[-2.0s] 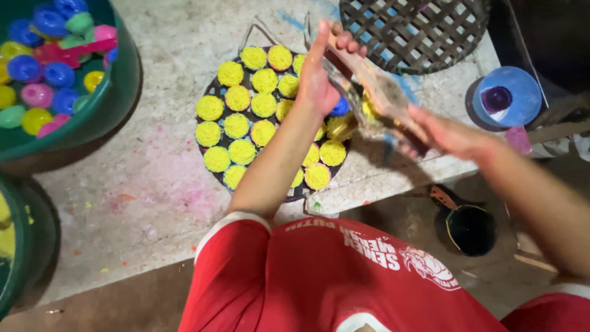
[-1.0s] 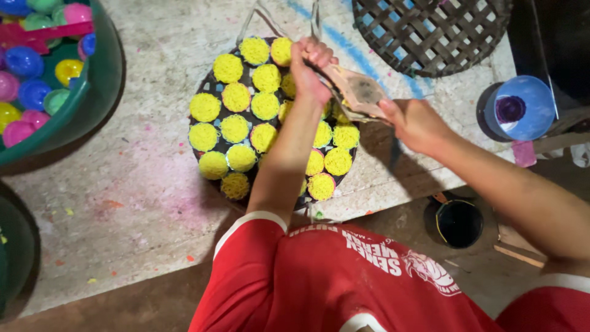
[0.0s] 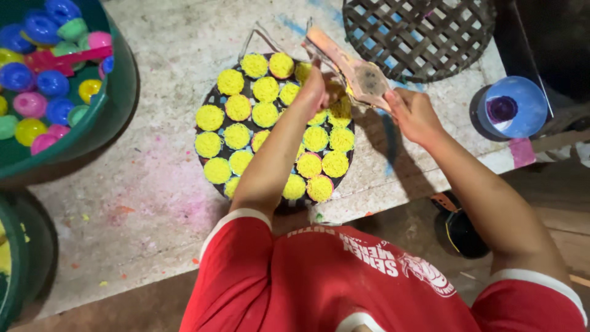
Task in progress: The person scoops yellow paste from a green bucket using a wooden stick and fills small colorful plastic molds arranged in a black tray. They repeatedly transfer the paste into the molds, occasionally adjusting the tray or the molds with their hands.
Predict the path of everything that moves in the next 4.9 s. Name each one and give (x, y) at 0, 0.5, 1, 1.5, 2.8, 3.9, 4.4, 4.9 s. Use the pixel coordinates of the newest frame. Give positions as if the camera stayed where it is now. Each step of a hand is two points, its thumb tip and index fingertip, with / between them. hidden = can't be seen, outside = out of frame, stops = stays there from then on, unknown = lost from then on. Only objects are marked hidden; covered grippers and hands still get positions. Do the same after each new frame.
wooden dough press with brass barrel: (364, 83) (406, 66) (340, 198) outside outside outside outside outside
left hand: (316, 54)/(343, 69) (323, 111)/(351, 83) (328, 207)/(343, 162) outside outside outside outside outside
right hand: (389, 92)/(394, 113) (432, 87)/(421, 109) (389, 242)/(410, 193) outside outside outside outside outside

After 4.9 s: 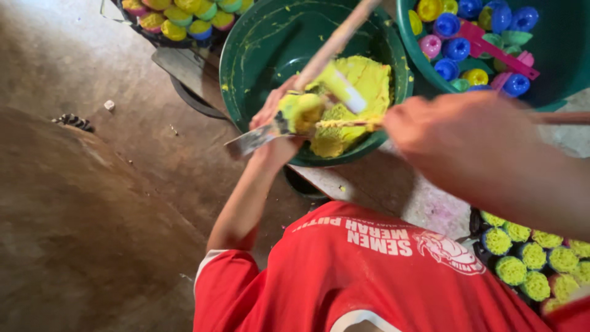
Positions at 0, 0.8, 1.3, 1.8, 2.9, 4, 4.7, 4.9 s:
wooden dough press with brass barrel: (302, 106) (294, 84) (300, 80) (328, 107) (313, 82) (483, 175) outside outside
flat wooden stick: (452, 121) (355, 133) (356, 143) (418, 124) (363, 132) (361, 105) stops
left hand: (310, 128)/(304, 94) (307, 94)/(291, 66) (315, 95)/(308, 60) (337, 145)/(337, 86) (320, 108)/(307, 65) (428, 220)/(450, 200) outside outside
right hand: (421, 136)/(414, 128) (351, 144)/(340, 118) (355, 147)/(347, 128) (362, 134)/(361, 123) (357, 134)/(355, 119) outside/(535, 113) outside outside

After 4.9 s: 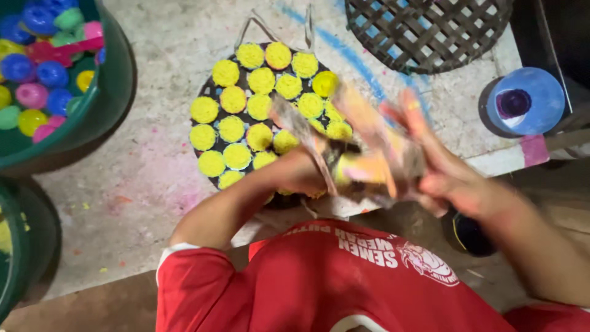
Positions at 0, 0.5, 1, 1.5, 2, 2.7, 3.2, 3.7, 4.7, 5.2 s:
wooden dough press with brass barrel: (364, 166) (400, 137) (379, 100) (388, 96) (413, 86) (450, 115) (478, 143) (474, 151) (457, 138) (356, 104)
small yellow plastic mold: (325, 84) (325, 84) (325, 84) (325, 84) (325, 84) (331, 79) (337, 80) (316, 76) stops
left hand: (354, 188)/(359, 162) (334, 62)/(389, 30) (312, 10)/(333, 2) outside/(369, 11) (330, 97)/(334, 69) (320, 103)/(341, 87) (320, 101)/(336, 78) (313, 121)/(321, 99) (314, 74)/(315, 72) (280, 32)/outside
right hand: (408, 183)/(393, 148) (441, 165)/(416, 154) (427, 125)/(395, 127) (431, 126)/(395, 128) (445, 118)/(408, 119) (475, 167)/(423, 134) (486, 194)/(448, 151) (479, 206)/(448, 164) (471, 191)/(440, 149) (409, 113)/(362, 132)

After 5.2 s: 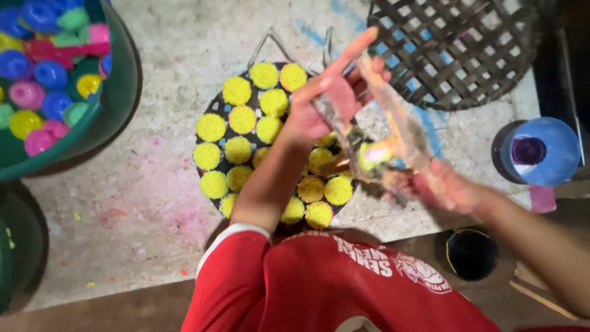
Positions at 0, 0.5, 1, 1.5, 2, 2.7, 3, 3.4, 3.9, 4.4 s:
wooden dough press with brass barrel: (385, 148) (377, 90) (369, 84) (369, 82) (365, 82) (394, 70) (421, 55) (446, 90) hidden hidden
left hand: (322, 78)/(370, 43) (296, 28)/(305, 18) (295, 17)/(306, 14) (301, 12)/(313, 10) (300, 14)/(309, 13) (336, 89)/(324, 61) (279, 154)/(265, 111) (226, 218)/(204, 186) (123, 304)/(100, 281) (110, 299)/(103, 286)
right hand: (436, 159)/(382, 169) (429, 95)/(396, 120) (402, 99)/(394, 128) (399, 100)/(393, 127) (397, 96)/(392, 128) (412, 96)/(404, 111) (420, 80)/(442, 81) (372, 75)/(410, 35) (57, 136)/(28, 91) (105, 154)/(78, 126)

